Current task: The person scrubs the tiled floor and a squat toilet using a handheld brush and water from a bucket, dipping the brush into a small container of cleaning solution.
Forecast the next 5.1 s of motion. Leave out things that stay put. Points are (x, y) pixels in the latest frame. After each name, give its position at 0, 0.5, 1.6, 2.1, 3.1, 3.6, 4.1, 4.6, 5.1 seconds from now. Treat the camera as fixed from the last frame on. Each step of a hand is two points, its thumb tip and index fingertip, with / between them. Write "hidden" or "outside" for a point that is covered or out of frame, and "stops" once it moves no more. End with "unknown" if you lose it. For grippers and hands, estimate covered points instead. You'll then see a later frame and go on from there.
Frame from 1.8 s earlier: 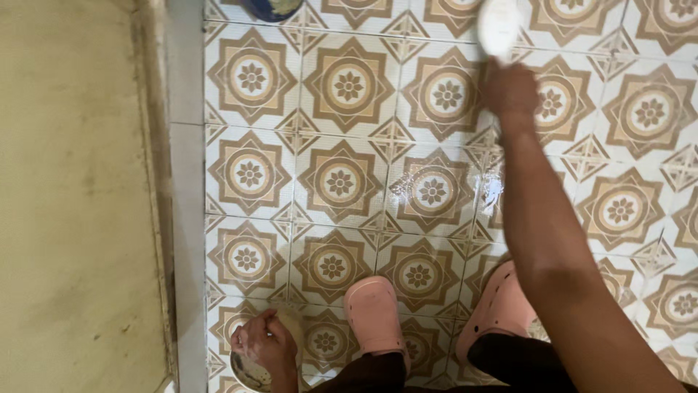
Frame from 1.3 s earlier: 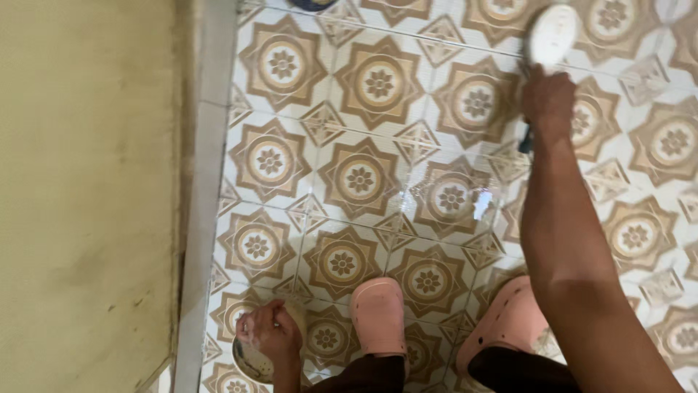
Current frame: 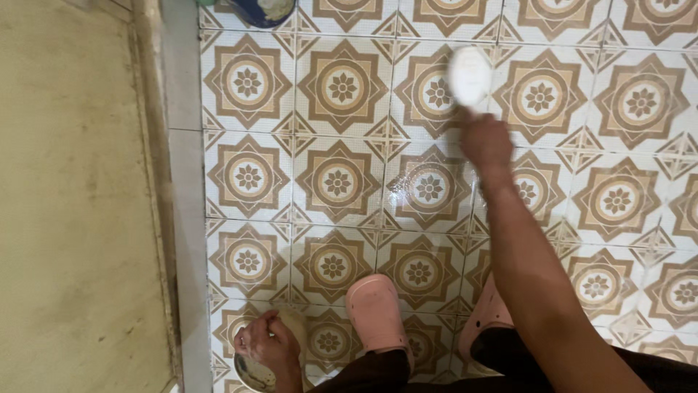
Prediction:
white scrub brush with teal handle tip: (473, 96) (470, 106) (465, 121) (498, 102) (430, 157) (567, 137) (314, 168) (277, 244) (478, 97)
right hand: (470, 112)/(481, 130) (452, 132)/(474, 132) (453, 142)/(471, 156) (485, 124)/(492, 128) (428, 174)/(444, 184) (546, 153)/(556, 159) (317, 187)/(339, 187) (285, 257)/(307, 253) (472, 115)/(489, 131)

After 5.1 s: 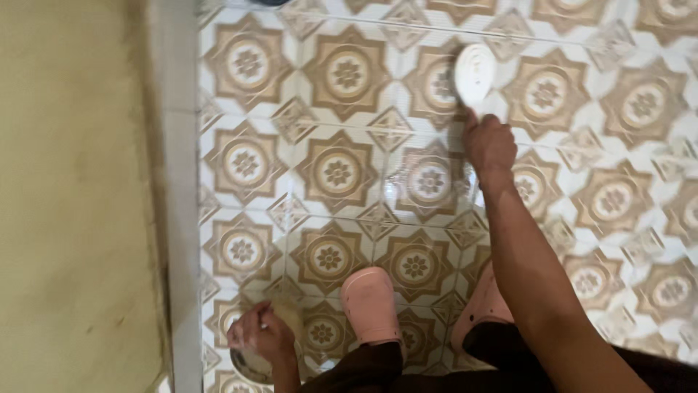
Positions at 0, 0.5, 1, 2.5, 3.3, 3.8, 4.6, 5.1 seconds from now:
white scrub brush with teal handle tip: (474, 94) (490, 116) (283, 252) (454, 95) (262, 167) (505, 76) (407, 13) (256, 226)
right hand: (468, 112)/(484, 129) (473, 142)/(494, 151) (296, 268)/(313, 264) (447, 129)/(457, 129) (273, 184)/(294, 176) (491, 86)/(507, 109) (401, 29)/(430, 32) (274, 236)/(287, 235)

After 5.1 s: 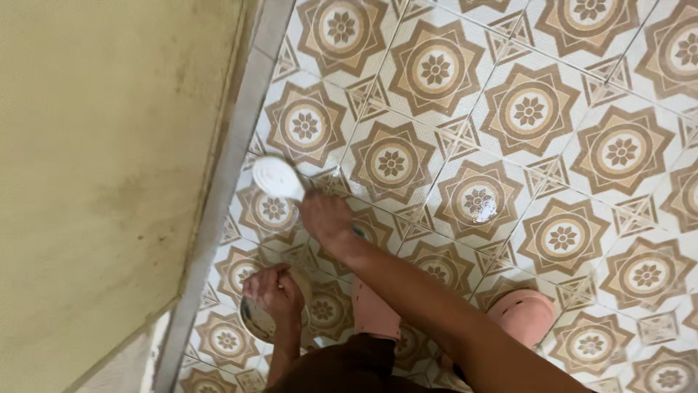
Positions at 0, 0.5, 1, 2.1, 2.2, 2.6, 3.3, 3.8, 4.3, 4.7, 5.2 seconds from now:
white scrub brush with teal handle tip: (291, 188) (490, 117) (662, 218) (392, 179) (443, 157) (606, 164) (617, 159) (590, 155) (626, 202) outside outside
stained cream plastic dipper: (274, 306) (274, 306) (274, 306) (279, 229) (294, 218) (402, 170) (529, 133) (516, 131) (559, 143) outside outside
left hand: (281, 270)/(287, 265) (253, 300)/(230, 290) (268, 292)/(262, 286) (276, 253)/(275, 241) (287, 239)/(288, 228) (373, 186)/(373, 184) (486, 149)/(492, 151) (490, 164)/(490, 164) (526, 178)/(523, 179) (696, 235)/(667, 231) outside
right hand: (306, 203)/(318, 205) (482, 131)/(489, 151) (644, 222)/(636, 247) (393, 199)/(408, 201) (442, 174)/(455, 183) (594, 175)/(589, 197) (609, 171)/(588, 192) (570, 166)/(555, 183) (614, 217)/(597, 238) outside outside

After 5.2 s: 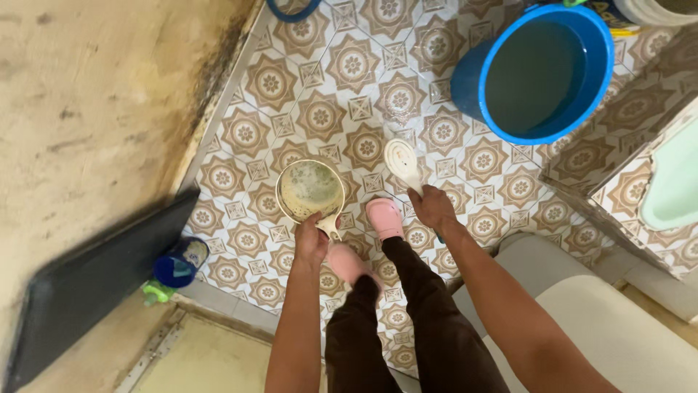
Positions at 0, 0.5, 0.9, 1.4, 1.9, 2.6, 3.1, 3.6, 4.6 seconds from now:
white scrub brush with teal handle tip: (408, 172) (428, 156) (432, 154) (466, 178) (530, 211) (585, 256) (604, 196) (618, 189) (670, 222)
stained cream plastic dipper: (310, 191) (328, 152) (348, 140) (408, 165) (469, 193) (533, 197) (577, 188) (598, 181) (660, 137)
left hand: (318, 211)/(322, 205) (326, 176)/(324, 166) (334, 157)/(332, 145) (390, 173)/(390, 159) (454, 200)/(452, 185) (524, 195)/(523, 175) (563, 174)/(577, 148) (590, 173)/(592, 146) (649, 146)/(646, 125)
right hand: (410, 190)/(424, 198) (425, 174)/(435, 188) (426, 169)/(430, 190) (461, 191)/(456, 208) (526, 223)/(509, 236) (584, 263)/(564, 266) (604, 206)/(586, 222) (622, 197)/(598, 211) (668, 236)/(646, 249)

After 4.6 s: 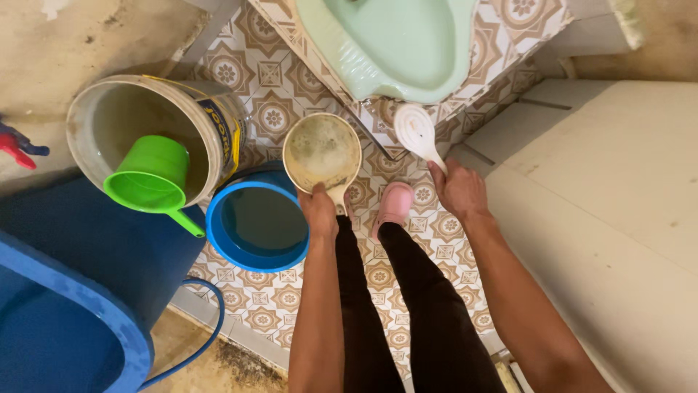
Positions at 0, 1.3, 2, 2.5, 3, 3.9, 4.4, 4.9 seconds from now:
white scrub brush with teal handle tip: (423, 142) (358, 77) (365, 98) outside (361, 81) (355, 70) outside (359, 110)
stained cream plastic dipper: (322, 153) (306, 179) (309, 180) (300, 166) (302, 174) (324, 183) (308, 180) (320, 189)
left hand: (321, 185)/(306, 167) (297, 198)/(301, 192) (300, 197)/(307, 195) (286, 187)/(286, 181) (292, 196)/(296, 188) (312, 202)/(313, 192) (294, 200)/(299, 193) (307, 207)/(311, 201)
right hand: (431, 164)/(446, 173) (363, 94)/(382, 101) (367, 113)/(384, 118) outside/(325, 7) (366, 100)/(385, 107) (359, 89)/(378, 98) (289, 9)/(315, 30) (362, 123)/(380, 128)

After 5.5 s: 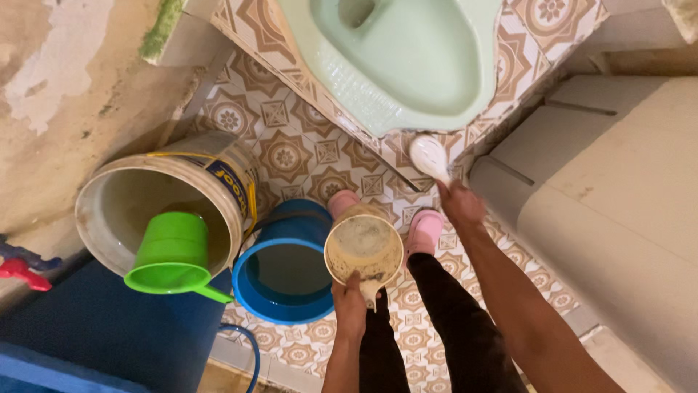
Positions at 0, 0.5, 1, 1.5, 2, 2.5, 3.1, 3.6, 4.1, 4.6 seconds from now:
white scrub brush with teal handle tip: (435, 166) (354, 117) (439, 181) (476, 137) (529, 60) (479, 134) (434, 173) (485, 123) (514, 50) (502, 65)
stained cream plastic dipper: (363, 249) (349, 244) (376, 245) (382, 241) (375, 236) (379, 238) (354, 250) (374, 231) (404, 214) (401, 220)
left hand: (355, 270)/(357, 260) (342, 265)/(349, 259) (371, 266)/(374, 258) (378, 260)/(381, 252) (372, 255)/(374, 248) (373, 260)/(376, 252) (344, 272)/(348, 263) (366, 252)/(369, 245) (398, 229)/(399, 224) (394, 237)/(397, 232)
right hand: (438, 183)/(453, 190) (360, 131)/(379, 137) (443, 200)/(456, 204) (477, 152)/(483, 166) (527, 76)/(530, 105) (475, 148)/(475, 166) (429, 186)/(433, 205) (479, 136)/(479, 156) (509, 62)/(506, 89) (497, 79)/(496, 100)

